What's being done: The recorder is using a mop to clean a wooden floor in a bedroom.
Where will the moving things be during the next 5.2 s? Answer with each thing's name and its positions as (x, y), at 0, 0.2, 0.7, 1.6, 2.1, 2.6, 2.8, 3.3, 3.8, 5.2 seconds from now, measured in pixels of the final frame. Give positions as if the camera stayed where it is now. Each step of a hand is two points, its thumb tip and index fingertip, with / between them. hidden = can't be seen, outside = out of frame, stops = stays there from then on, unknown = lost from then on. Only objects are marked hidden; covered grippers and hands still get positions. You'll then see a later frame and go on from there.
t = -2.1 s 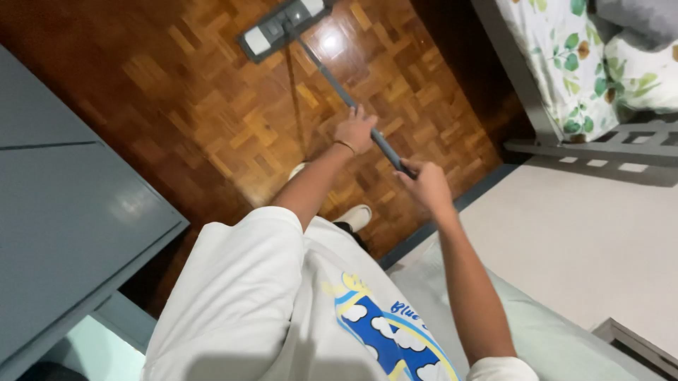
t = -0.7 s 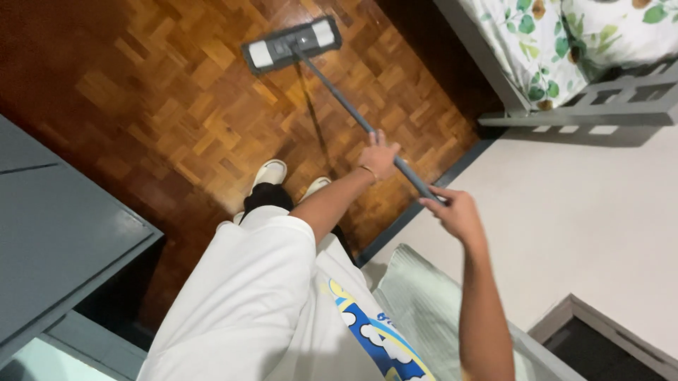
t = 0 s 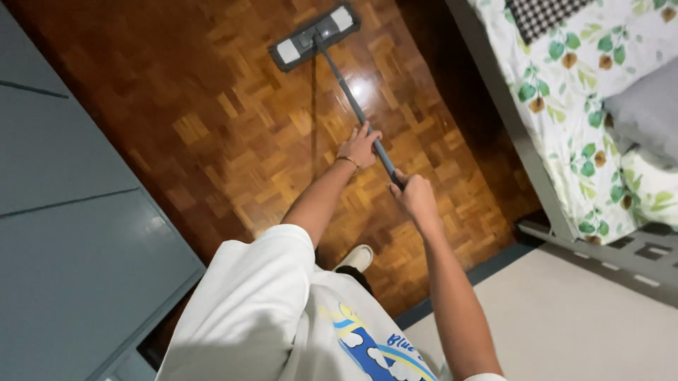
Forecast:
gray flat mop: (342, 83) (332, 75) (322, 133) (291, 143) (250, 60) (241, 83) (241, 133) (238, 147) (209, 90) (259, 65)
left hand: (372, 153)/(379, 140) (364, 147)/(372, 135) (365, 195)/(365, 182) (321, 203)/(327, 190) (285, 134)/(292, 126) (295, 153)/(296, 142) (296, 191)/(299, 185) (297, 195)/(304, 185) (270, 157)/(277, 146) (315, 146)/(321, 130)
right hand: (391, 189)/(396, 176) (379, 183)/(384, 170) (385, 242)/(387, 226) (325, 258)/(333, 240) (277, 175)/(289, 163) (276, 193)/(286, 183) (297, 239)/(305, 229) (297, 236)/(306, 230) (258, 187)/(272, 180) (309, 171)/(319, 160)

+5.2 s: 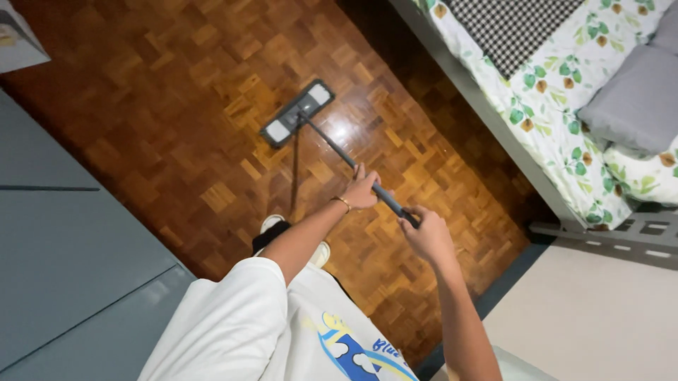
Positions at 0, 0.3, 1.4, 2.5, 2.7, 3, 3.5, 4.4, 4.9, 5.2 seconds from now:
gray flat mop: (329, 142) (320, 121) (304, 37) (370, 64) (363, 30) outside outside (420, 56) outside outside
left hand: (378, 199)/(380, 185) (357, 181)/(356, 170) (342, 118)/(343, 103) (398, 144)/(396, 130) (389, 112)/(390, 98) (373, 66)/(376, 52) (379, 61)/(377, 46) (461, 130)/(457, 116) (408, 76)/(403, 65) (353, 21)/(356, 10)
right hand: (401, 223)/(403, 212) (370, 209)/(375, 198) (356, 122)/(362, 116) (419, 151)/(424, 146) (411, 113)/(416, 109) (394, 51)/(400, 50) (394, 42)/(398, 43) (498, 124)/(503, 124) (434, 77)/(438, 73) (375, 12)/(381, 9)

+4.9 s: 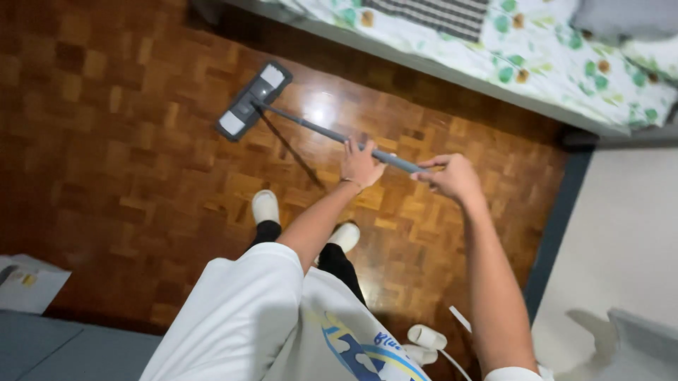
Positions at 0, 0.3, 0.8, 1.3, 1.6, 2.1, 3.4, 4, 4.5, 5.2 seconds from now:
gray flat mop: (304, 123) (215, 96) (129, 73) outside outside outside outside outside outside outside
left hand: (386, 162)/(375, 149) (301, 134)/(295, 118) (249, 108)/(239, 97) outside outside outside outside outside outside outside
right hand: (420, 182)/(421, 169) (324, 147)/(327, 134) (215, 93)/(227, 91) (145, 70)/(153, 66) (129, 109)/(141, 112) outside/(29, 147) outside (2, 171)/outside outside (40, 34)/(22, 10)

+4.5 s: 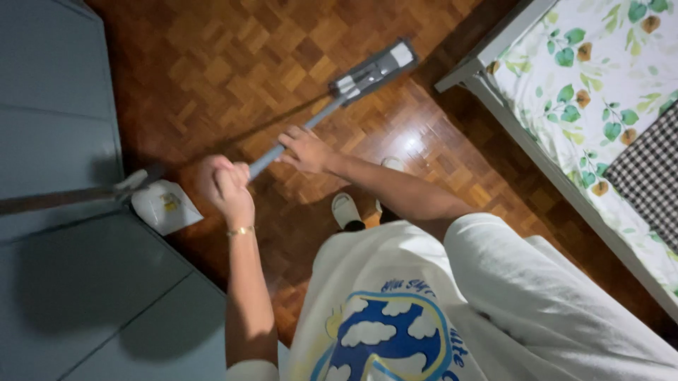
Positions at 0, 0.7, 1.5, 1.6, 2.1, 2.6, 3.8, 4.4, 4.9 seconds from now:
gray flat mop: (314, 121) (409, 35) (300, 30) (276, 30) (261, 8) (384, 7) (318, 22) outside outside
left hand: (227, 166)/(232, 168) (365, 75)/(370, 80) (193, 26)/(202, 30) (156, 23)/(164, 25) outside outside outside outside outside
right hand: (279, 161)/(280, 144) (374, 90)/(376, 70) (257, 80)/(260, 61) (234, 77)/(239, 60) (222, 43)/(228, 34) (338, 46)/(345, 33) (253, 59)/(264, 39) (235, 45)/(248, 27) (236, 16)/(244, 2)

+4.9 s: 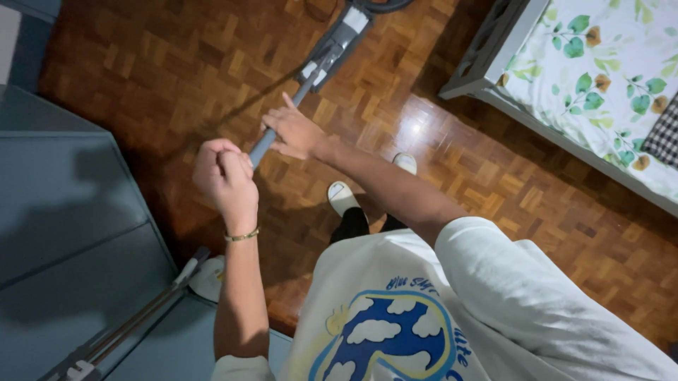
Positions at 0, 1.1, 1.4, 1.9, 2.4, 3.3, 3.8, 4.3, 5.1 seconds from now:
gray flat mop: (299, 96) (374, 114) (342, 117) (271, 106) (327, 117) (441, 47) (437, 57) (391, 92) (434, 56)
left hand: (229, 152)/(240, 154) (306, 148)/(314, 151) (263, 173)/(271, 172) (214, 186)/(223, 185) (256, 176)/(263, 176) (415, 111)/(421, 116) (395, 115)/(404, 117) (327, 135)/(337, 136) (374, 101)/(383, 103)
right hand: (267, 149)/(268, 130) (331, 131)/(346, 128) (301, 154)/(307, 141) (263, 147)/(261, 139) (304, 155)/(313, 141) (405, 119)/(407, 79) (397, 117)/(393, 90) (352, 135)/(355, 119) (375, 117)/(377, 95)

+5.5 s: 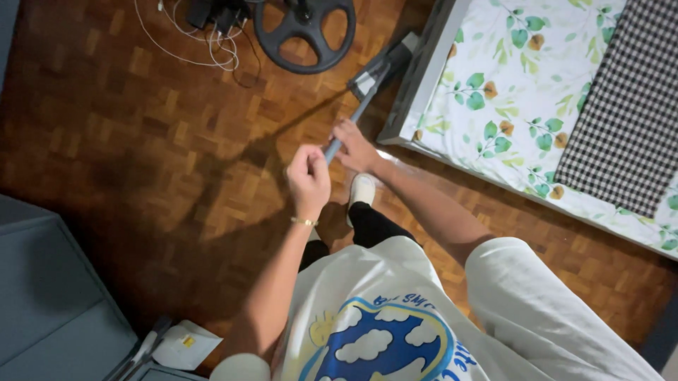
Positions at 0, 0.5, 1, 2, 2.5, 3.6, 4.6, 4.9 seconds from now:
gray flat mop: (357, 112) (362, 105) (310, 121) (341, 52) outside (344, 104) (379, 56) (407, 15)
left hand: (316, 156)/(324, 162) (312, 165)/(319, 164) (260, 198)/(268, 195) (320, 121)/(327, 122) (409, 44)/(416, 43) (277, 144)/(285, 144) (326, 116)/(331, 113) (375, 63)/(380, 61)
right hand: (329, 153)/(330, 140) (331, 157)/(327, 144) (289, 182)/(284, 168) (335, 118)/(315, 103) (377, 69)/(374, 45) (318, 151)/(330, 143) (341, 116)/(347, 107) (381, 80)/(382, 67)

